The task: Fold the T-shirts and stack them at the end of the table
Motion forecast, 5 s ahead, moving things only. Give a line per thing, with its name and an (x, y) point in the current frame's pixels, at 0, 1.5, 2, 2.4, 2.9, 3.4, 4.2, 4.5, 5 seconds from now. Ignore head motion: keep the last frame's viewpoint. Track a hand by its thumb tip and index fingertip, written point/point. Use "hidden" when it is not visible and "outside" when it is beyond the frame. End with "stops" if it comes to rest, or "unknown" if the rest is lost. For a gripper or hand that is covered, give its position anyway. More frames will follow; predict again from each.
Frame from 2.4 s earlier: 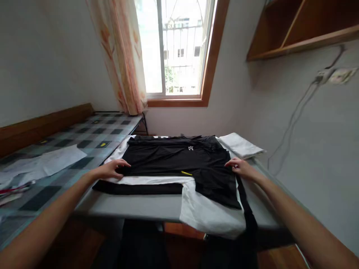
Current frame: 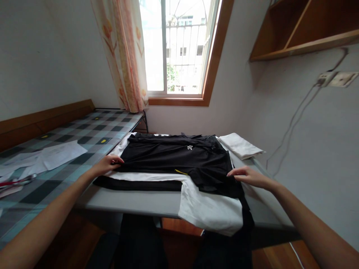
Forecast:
black T-shirt with white logo: (177, 157) (178, 157) (178, 157) (178, 158) (174, 166) (174, 166) (172, 169) (172, 170) (173, 159)
left hand: (123, 166)/(123, 164) (126, 171)/(126, 170) (125, 171)/(125, 170) (120, 167)/(120, 167) (108, 184)/(117, 180) (133, 148)/(134, 146) (141, 139)/(144, 137) (140, 138)/(142, 138) (144, 127)/(143, 125)
right hand: (231, 177)/(228, 179) (210, 188)/(210, 190) (224, 178)/(213, 173) (222, 184)/(219, 186) (237, 202)/(225, 200) (210, 154)/(207, 155) (198, 138)/(197, 134) (196, 137)/(194, 137) (199, 125)/(199, 124)

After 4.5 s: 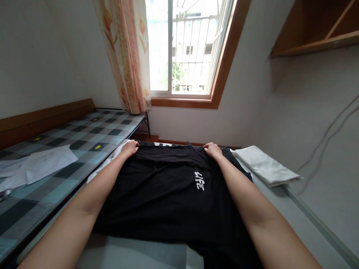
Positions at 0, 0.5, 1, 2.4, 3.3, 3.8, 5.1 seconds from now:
black T-shirt with white logo: (174, 190) (175, 176) (179, 176) stops
left hand: (137, 148)/(139, 147) (142, 135)/(141, 132) (149, 155)/(149, 149) (118, 174)/(110, 178) (110, 177)/(111, 176) (125, 168)/(119, 172) (133, 148)/(132, 147)
right hand: (205, 149)/(202, 148) (209, 135)/(208, 133) (201, 154)/(203, 148) (244, 182)/(252, 194) (252, 184)/(255, 188) stops

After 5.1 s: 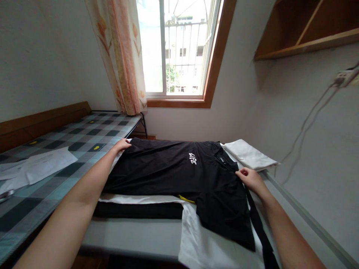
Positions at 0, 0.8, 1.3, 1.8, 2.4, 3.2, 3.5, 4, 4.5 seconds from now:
black T-shirt with white logo: (176, 167) (176, 168) (176, 168) (176, 168) (177, 173) (174, 177) (174, 177) (174, 176) (174, 172)
left hand: (131, 146)/(131, 145) (136, 142)/(133, 136) unknown
right hand: (236, 172)/(238, 176) (235, 171)/(239, 176) (238, 164)/(240, 167) (228, 169)/(229, 162) (247, 224)/(230, 211) (251, 248)/(234, 236) (257, 239)/(241, 232) (247, 245)/(239, 237) (230, 174)/(234, 177)

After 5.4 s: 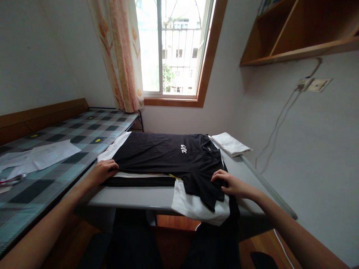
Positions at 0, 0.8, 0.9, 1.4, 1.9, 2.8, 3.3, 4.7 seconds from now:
left hand: (120, 170)/(119, 171) (183, 187)/(187, 186) (184, 187)/(188, 186) (183, 161)/(180, 165) (178, 168)/(180, 160) (181, 167)/(182, 162) (188, 158)/(194, 158) (183, 176)/(184, 175)
right hand: (223, 188)/(212, 183) (216, 185)/(214, 187) (216, 183)/(214, 186) (207, 160)/(209, 165) (211, 165)/(211, 167) (210, 164)/(212, 166) (211, 165)/(216, 172) (215, 163)/(218, 167)

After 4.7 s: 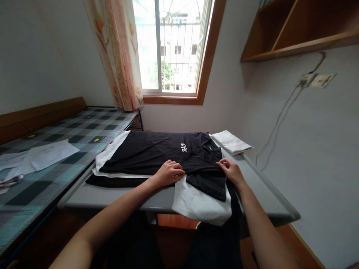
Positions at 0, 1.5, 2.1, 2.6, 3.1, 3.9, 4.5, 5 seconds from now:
left hand: (183, 175)/(185, 175) (181, 181)/(180, 180) (124, 164)/(123, 163) (112, 162)/(109, 164) (110, 162)/(108, 159) (107, 168)/(105, 166) (118, 165)/(121, 160) (149, 167)/(152, 158)
right hand: (216, 162)/(219, 165) (217, 163)/(221, 168) (216, 164)/(220, 169) (216, 163)/(218, 166) (215, 165)/(216, 165) (217, 165)/(219, 167) (214, 160)/(213, 161) (191, 175)/(188, 164)

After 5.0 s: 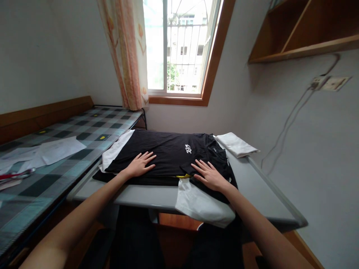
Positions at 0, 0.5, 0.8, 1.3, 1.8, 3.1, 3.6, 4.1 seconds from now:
left hand: (154, 167)/(156, 157) (141, 170)/(145, 162) (130, 175)/(131, 174) (108, 173)/(113, 172) (109, 170)/(109, 169) (94, 157)/(93, 156) (123, 147)/(121, 148) (117, 153)/(115, 150)
right hand: (195, 176)/(191, 165) (215, 178)/(212, 171) (223, 176)/(219, 173) (228, 172)/(223, 171) (228, 175)/(224, 173) (233, 176)/(231, 175) (215, 159)/(215, 159) (218, 161)/(220, 163)

